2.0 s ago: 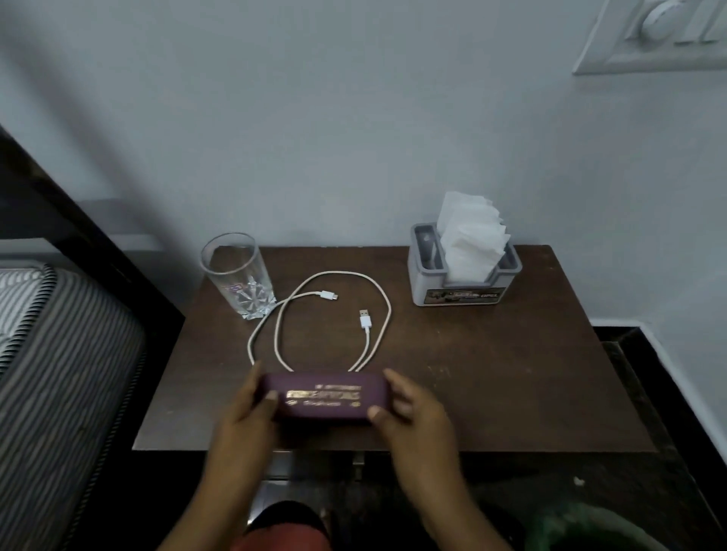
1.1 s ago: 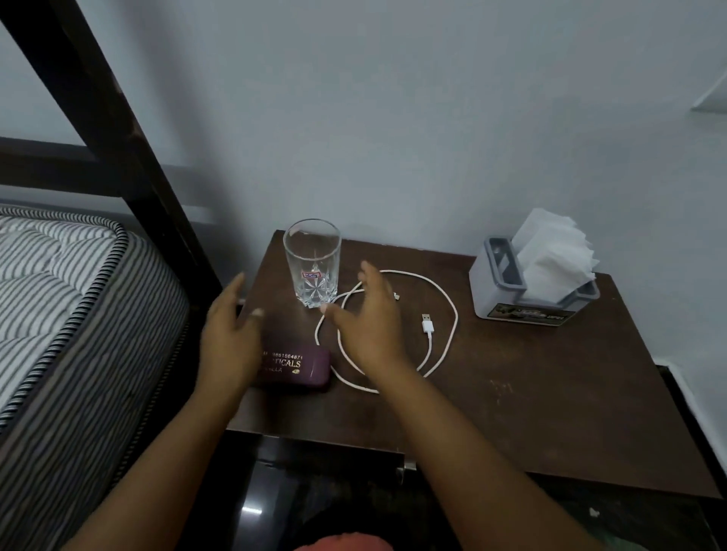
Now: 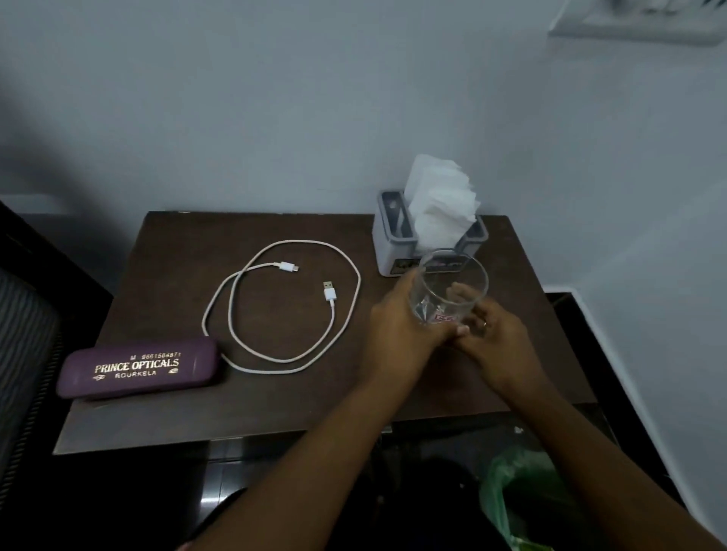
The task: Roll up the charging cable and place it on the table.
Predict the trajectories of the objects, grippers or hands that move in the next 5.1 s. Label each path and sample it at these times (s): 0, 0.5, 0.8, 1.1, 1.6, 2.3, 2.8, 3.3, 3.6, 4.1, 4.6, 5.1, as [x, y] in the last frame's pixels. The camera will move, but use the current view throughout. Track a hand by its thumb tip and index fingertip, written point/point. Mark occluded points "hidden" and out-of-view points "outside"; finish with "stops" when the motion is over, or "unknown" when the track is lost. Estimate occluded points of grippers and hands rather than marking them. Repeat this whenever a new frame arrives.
purple glasses case: [139, 368] [139, 368] [139, 368] [139, 368] [162, 359] [253, 242] [251, 240] [240, 245] stops
clear drinking glass: [445, 289] [476, 297] [476, 299] stops
white charging cable: [285, 307] [285, 307] [285, 307] [285, 307] [284, 305] [293, 350] [294, 348] [244, 342] [301, 351] [263, 548] [218, 533] [154, 451]
left hand: [468, 332]/[439, 269] [495, 339]/[462, 276] [498, 342]/[456, 273] [342, 372]/[315, 299] [177, 394]/[183, 328] [268, 261]/[269, 215] [254, 262]/[255, 215] [268, 418]/[259, 371] [351, 514]/[359, 454] outside/[107, 529] outside outside
right hand: [446, 335]/[449, 288] [474, 341]/[473, 292] [474, 345]/[477, 290] [424, 415]/[444, 383] [261, 377]/[269, 365] [322, 423]/[324, 422] [316, 420]/[319, 422] [278, 383]/[268, 380] [347, 395]/[336, 392] [409, 479]/[398, 490] [431, 460]/[401, 452] [329, 362]/[324, 330]

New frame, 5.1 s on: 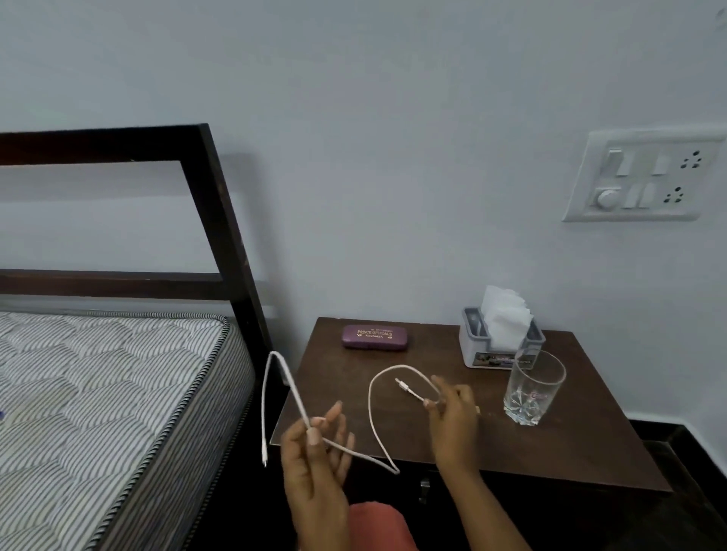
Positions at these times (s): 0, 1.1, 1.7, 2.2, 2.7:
white charging cable: [352, 415] [451, 402] [465, 399] [471, 399] [459, 402]
left hand: [319, 412]/[326, 421] [371, 384]/[394, 389] [470, 429]/[462, 425] [493, 446]/[491, 446] [400, 433]/[425, 441]
right hand: [432, 404]/[430, 382] [502, 326]/[478, 346] [519, 371]/[491, 358] unknown

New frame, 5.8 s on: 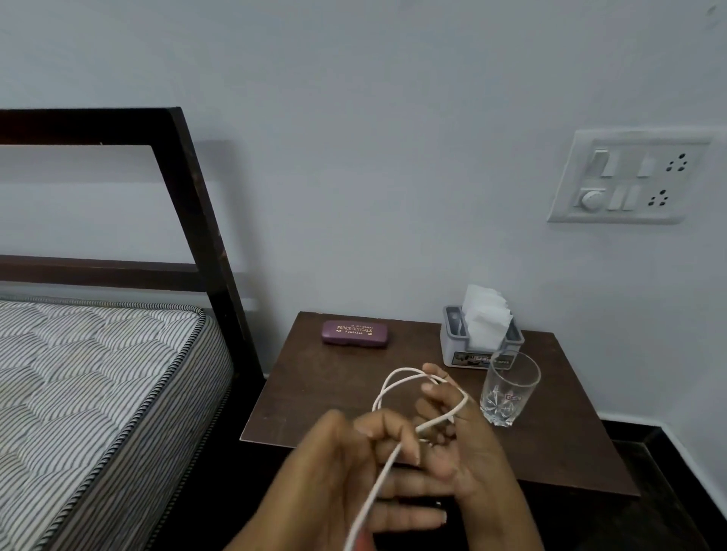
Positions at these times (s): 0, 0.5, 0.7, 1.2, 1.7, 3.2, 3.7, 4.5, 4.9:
white charging cable: [415, 403] [402, 412] [408, 403] [404, 406] [354, 440] [409, 387] [423, 380] [397, 401] [376, 430]
left hand: [398, 449]/[421, 487] [376, 518]/[393, 499] [375, 546]/[374, 506] [301, 439]/[291, 447] [337, 316]/[334, 286] [483, 471]/[479, 493] [376, 535]/[385, 528] [317, 415]/[320, 384] [373, 345]/[397, 341]
right hand: [421, 389]/[425, 374] [458, 365]/[418, 365] [440, 383]/[421, 354] [455, 365]/[425, 350] [380, 393]/[356, 384] [391, 375]/[380, 350] [460, 360]/[454, 336] [454, 370]/[429, 347] [401, 382]/[372, 370]

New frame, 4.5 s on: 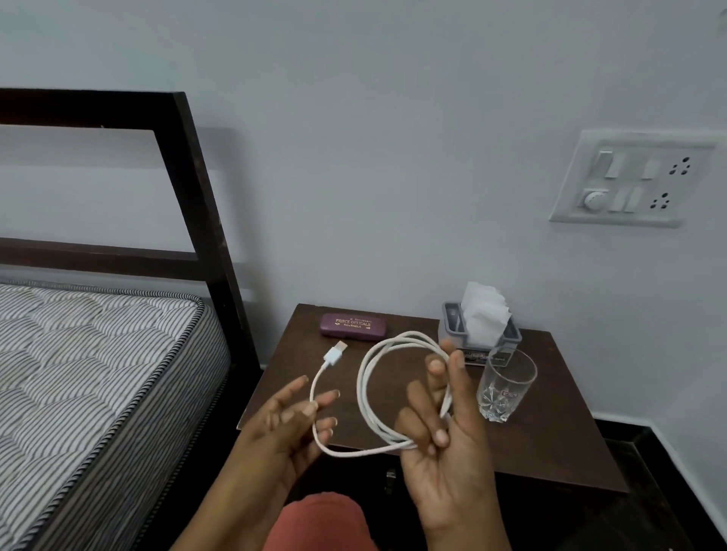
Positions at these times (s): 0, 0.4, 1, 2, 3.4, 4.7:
white charging cable: [398, 393] [376, 421] [384, 446] [378, 464] [353, 449] [346, 443]
left hand: [317, 405]/[321, 374] [375, 337]/[399, 334] [374, 382]/[389, 404] [335, 420]/[353, 443] [314, 419]/[323, 434] [316, 412]/[328, 436]
right hand: [458, 363]/[432, 341] [404, 374]/[374, 362] [414, 367]/[392, 383] [429, 409]/[425, 415] [382, 466]/[368, 453] [361, 423]/[363, 418]

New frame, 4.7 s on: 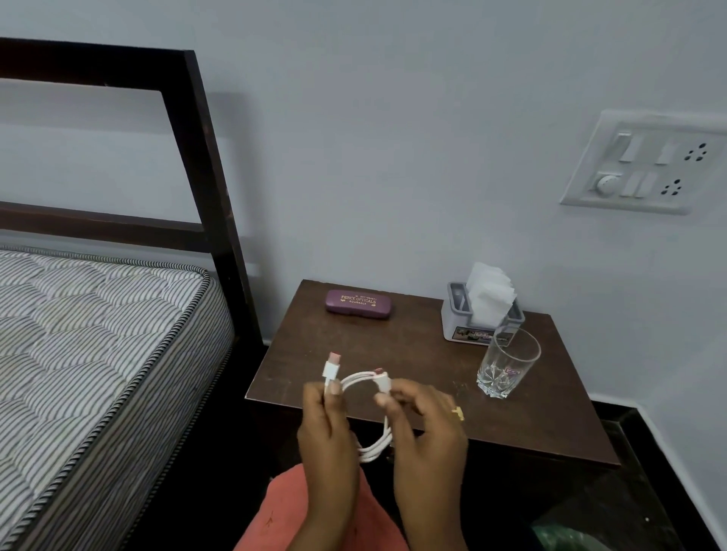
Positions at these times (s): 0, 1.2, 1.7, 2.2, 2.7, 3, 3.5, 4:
white charging cable: [361, 411] [401, 411] [396, 414] [377, 424] [372, 432] [384, 422] [372, 383] [358, 361]
left hand: [331, 381]/[342, 405] [352, 399]/[371, 390] [378, 416]/[387, 402] [369, 406]/[375, 392] [333, 384]/[358, 385] [351, 393]/[358, 378] [355, 375]/[354, 364] [340, 353]/[338, 341]
right hand: [377, 392]/[379, 387] [431, 387]/[429, 380] [416, 386]/[414, 376] [391, 394]/[387, 383] [386, 409]/[378, 401] [405, 400]/[395, 386] [390, 377]/[392, 366] [375, 357]/[375, 349]

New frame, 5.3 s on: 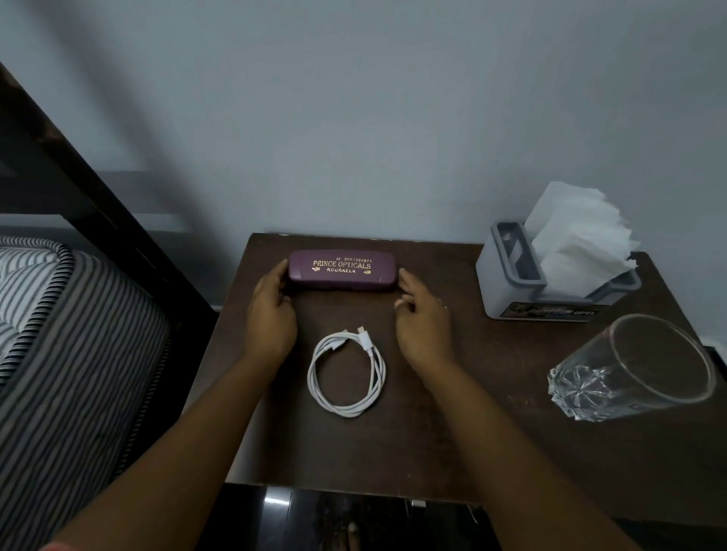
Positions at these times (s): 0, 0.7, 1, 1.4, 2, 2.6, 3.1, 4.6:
purple glasses case: [342, 269] [355, 278] stops
clear drinking glass: [625, 370] [625, 370] [625, 370] [596, 377] [553, 385] stops
grey holder with tissues: [557, 268] [557, 268] [557, 268] [557, 268] [557, 268] [541, 272] [532, 281] [525, 282]
left hand: [279, 306]/[289, 262] [339, 332]/[341, 284] [542, 429]/[548, 352] [541, 437]/[549, 362] [442, 397]/[448, 328] [470, 345]/[466, 285] [465, 355]/[451, 294] [365, 431]/[334, 340]
right hand: [404, 301]/[404, 266] [470, 412]/[478, 407] [587, 440]/[643, 385] [558, 429]/[584, 379] [618, 408]/[638, 360] [548, 337]/[567, 294] [550, 356]/[552, 310] [378, 412]/[372, 354]

